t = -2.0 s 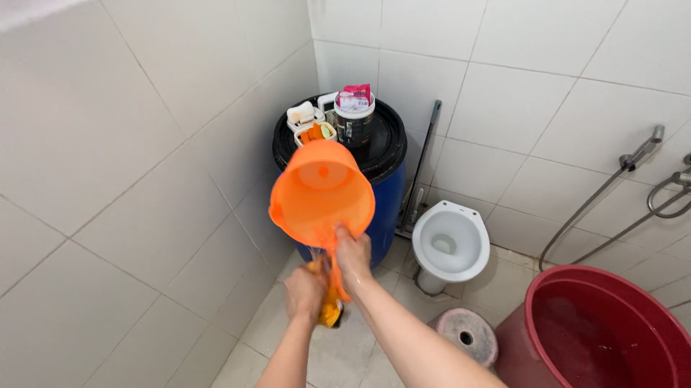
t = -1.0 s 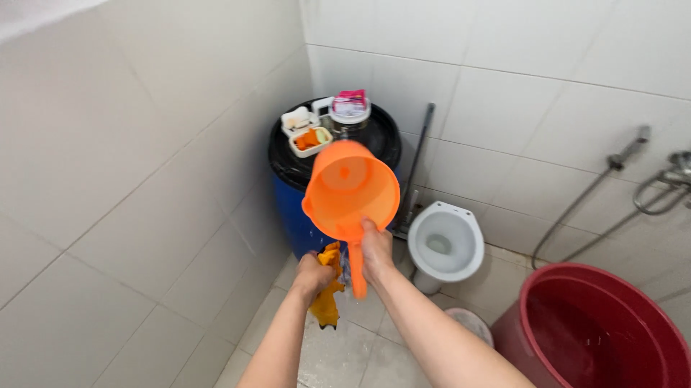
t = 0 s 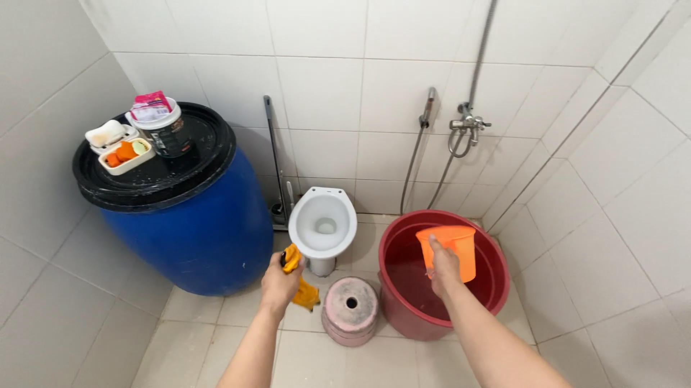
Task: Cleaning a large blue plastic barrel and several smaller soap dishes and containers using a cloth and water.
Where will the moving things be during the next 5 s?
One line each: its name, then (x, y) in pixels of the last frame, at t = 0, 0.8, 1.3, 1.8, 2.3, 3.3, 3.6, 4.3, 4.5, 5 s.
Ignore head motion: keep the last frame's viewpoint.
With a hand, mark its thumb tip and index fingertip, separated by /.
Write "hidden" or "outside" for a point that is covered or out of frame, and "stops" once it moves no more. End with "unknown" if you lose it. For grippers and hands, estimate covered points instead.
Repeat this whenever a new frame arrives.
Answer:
orange plastic water dipper: (448, 252) (445, 266) (445, 266) (445, 266) (445, 266) hidden hidden hidden hidden hidden
yellow and black cloth: (299, 280) (259, 267) (174, 245) (162, 237) (133, 233) (180, 159) (145, 167) (167, 169) (197, 152) (218, 113)
left hand: (303, 259)/(288, 254) (240, 258)/(252, 252) (201, 233)/(217, 232) (189, 223)/(173, 253) (115, 203)/(134, 210) (118, 180)/(130, 192) (107, 186)/(117, 194) (135, 164)/(140, 167) (168, 162)/(170, 165) (199, 152)/(199, 154)
right hand: (433, 236)/(434, 250) (262, 222)/(266, 252) (135, 358)/(166, 339) (124, 339)/(147, 328) (120, 243)/(123, 225) (167, 184)/(175, 169) (127, 191)/(137, 175) (162, 193)/(164, 179) (197, 170)/(198, 162) (217, 130)/(212, 122)

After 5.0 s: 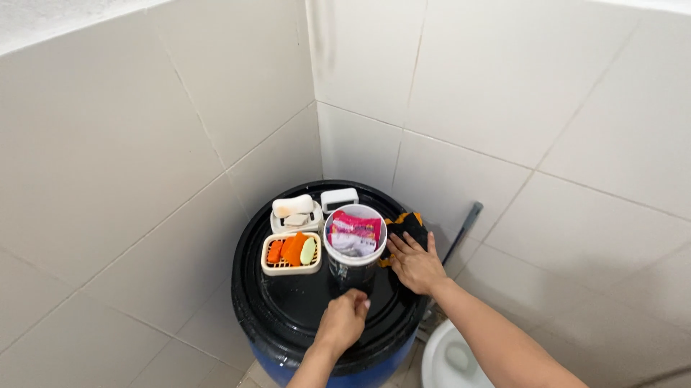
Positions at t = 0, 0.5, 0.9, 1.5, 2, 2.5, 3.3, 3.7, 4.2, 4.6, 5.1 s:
yellow and black cloth: (403, 234) (397, 214) (386, 278) (281, 290) (315, 293) (315, 289) (312, 287) (297, 276) (292, 243) (276, 270) (305, 247)
cream soap dish with orange soap: (292, 252) (292, 252) (292, 252) (292, 252) (302, 248) (311, 254) (299, 258) (274, 245) (243, 232) (230, 228) (229, 233)
left hand: (366, 301)/(363, 296) (363, 296)/(360, 291) (332, 300)/(329, 295) (261, 286)/(261, 276) (275, 263)/(268, 244) (292, 261)/(284, 241) (288, 268)/(286, 254) (258, 251)/(269, 243) (226, 240)/(236, 229) (217, 234)/(228, 228) (216, 239)/(228, 231)
right hand: (395, 261)/(390, 240) (389, 247)/(383, 224) (384, 302)/(387, 288) (296, 282)/(298, 290) (296, 327)/(313, 297) (292, 323)/(311, 285) (293, 317)/(307, 287) (289, 301)/(296, 274) (239, 259)/(247, 244) (271, 288)/(276, 259) (260, 255)/(281, 227)

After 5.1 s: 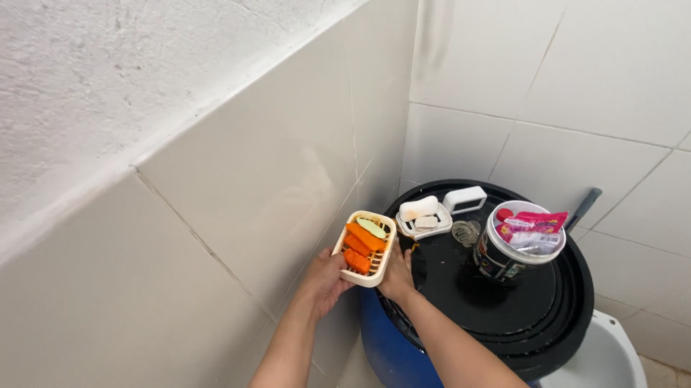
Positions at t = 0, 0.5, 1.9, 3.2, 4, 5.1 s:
yellow and black cloth: (410, 254) (398, 305) (517, 308) (496, 206) (568, 279) (392, 345)
cream soap dish with orange soap: (364, 248) (390, 264) (427, 280) (427, 280) (436, 263) (442, 256)
black tub with white rim holding pink packets: (518, 241) (518, 241) (518, 241) (508, 250) (506, 228) (506, 228)
left hand: (346, 256)/(348, 245) (373, 265)/(380, 256) (385, 270)/(376, 249) (487, 254)/(448, 244) (461, 270)/(428, 259) (352, 371)/(335, 354)
right hand: (367, 267)/(380, 236) (394, 327)/(384, 305) (514, 323)/(526, 320) (503, 230)/(491, 207) (560, 304)/(570, 283) (418, 364)/(397, 345)

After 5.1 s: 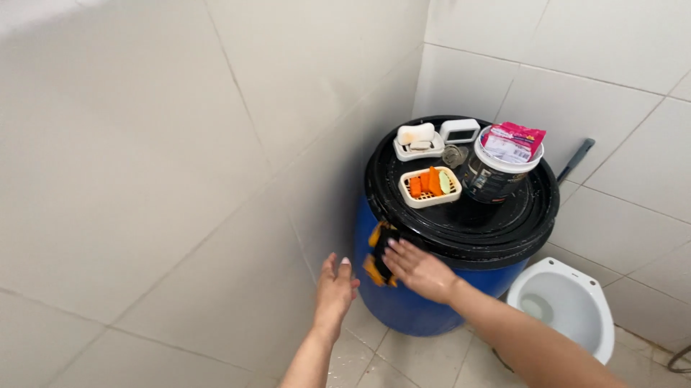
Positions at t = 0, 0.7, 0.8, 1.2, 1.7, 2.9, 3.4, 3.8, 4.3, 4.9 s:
yellow and black cloth: (383, 254) (508, 270) (526, 265) (394, 237) (397, 294) (527, 284) (544, 223) (506, 257) (395, 220) (384, 272)
left hand: (345, 261)/(332, 254) (406, 274)/(401, 264) (403, 275)/(400, 265) (375, 277)/(371, 266) (368, 281)/(362, 269) (452, 324)/(455, 306) (465, 309)/(467, 294) (433, 292)/(429, 280) (365, 301)/(358, 288) (366, 311)/(365, 299)
right hand: (404, 273)/(387, 254) (499, 282)/(499, 267) (508, 285)/(513, 269) (380, 261)/(385, 237) (410, 311)/(400, 299) (518, 284)/(525, 271) (538, 230)/(544, 213) (481, 263)/(505, 252) (384, 242)/(380, 222) (391, 292)/(388, 279)

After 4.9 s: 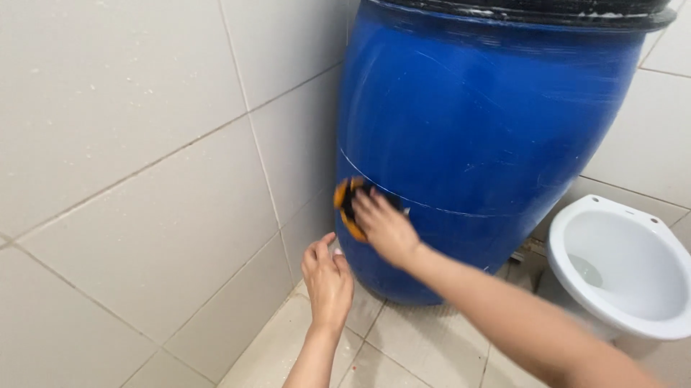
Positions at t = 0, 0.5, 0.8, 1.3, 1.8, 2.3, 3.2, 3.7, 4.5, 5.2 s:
yellow and black cloth: (362, 208) (411, 253) (398, 244) (569, 244) (552, 226) (489, 296) (417, 277) (381, 262) (393, 282) (530, 250)
left hand: (337, 254)/(334, 235) (345, 282)/(342, 260) (358, 291)/(356, 269) (417, 297)/(412, 278) (469, 294)/(468, 279) (420, 315)/(418, 302) (352, 311)/(346, 294) (347, 325)/(340, 309) (354, 311)/(353, 294) (410, 281)/(391, 260)
right hand: (374, 237)/(367, 220) (423, 273)/(401, 257) (415, 265)/(397, 248) (554, 237)/(556, 237) (557, 225)/(531, 219) (491, 275)/(466, 269) (413, 276)/(411, 274) (409, 295)/(406, 281) (423, 305)/(412, 293) (491, 263)/(524, 248)

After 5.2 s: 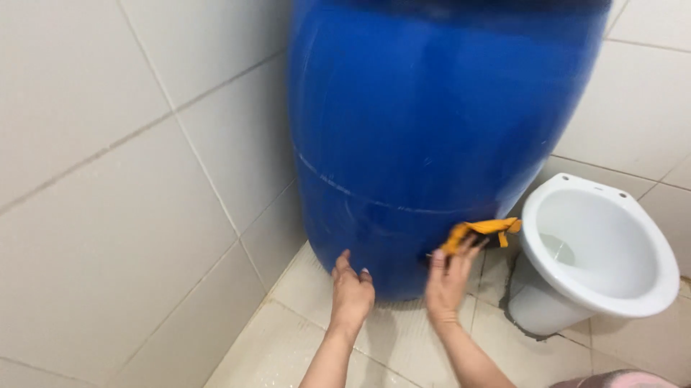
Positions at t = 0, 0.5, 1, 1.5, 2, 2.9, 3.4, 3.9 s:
yellow and black cloth: (475, 235) (523, 62) (348, 36) (348, 90) (616, 58) hidden outside outside
left hand: (362, 273)/(345, 252) (354, 185)/(327, 167) (322, 93)/(293, 80) (335, 138)/(290, 68) (590, 37)/(513, 133) unknown
right hand: (439, 249)/(471, 232) (485, 115)/(526, 66) (355, 88)/(337, 24) (380, 86)/(343, 51) outside/(646, 30) unknown

